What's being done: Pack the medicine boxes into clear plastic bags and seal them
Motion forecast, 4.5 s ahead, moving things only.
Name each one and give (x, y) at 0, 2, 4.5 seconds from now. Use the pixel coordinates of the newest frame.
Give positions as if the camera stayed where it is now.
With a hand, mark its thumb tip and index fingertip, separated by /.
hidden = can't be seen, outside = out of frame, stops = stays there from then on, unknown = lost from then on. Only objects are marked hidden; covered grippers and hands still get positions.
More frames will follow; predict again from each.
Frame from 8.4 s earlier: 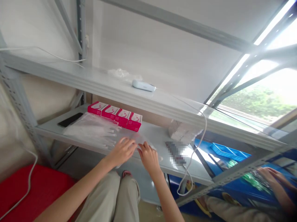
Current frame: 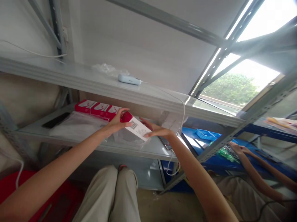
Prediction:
clear plastic bag: (129, 138) (126, 129) (130, 135)
pink and white medicine box: (136, 126) (127, 126) (131, 138)
left hand: (131, 123)/(128, 109) (115, 125)/(118, 124) (135, 124)/(138, 122)

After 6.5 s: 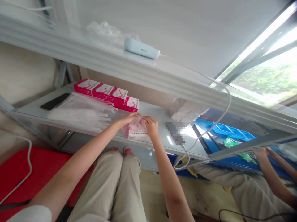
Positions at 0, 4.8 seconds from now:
clear plastic bag: (138, 128) (169, 114)
pink and white medicine box: (138, 129) (169, 114)
left hand: (139, 118)/(141, 117) (161, 119)/(161, 111)
right hand: (147, 121)/(140, 119) (165, 118)/(163, 113)

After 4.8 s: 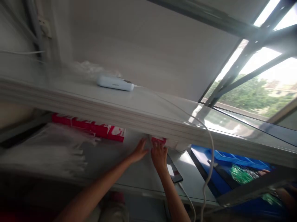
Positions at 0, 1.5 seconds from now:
clear plastic bag: (158, 141) (145, 145)
pink and white medicine box: (158, 142) (145, 146)
left hand: (149, 149)/(149, 139) (28, 154)/(50, 150)
right hand: (154, 148)/(152, 141) (100, 158)/(95, 157)

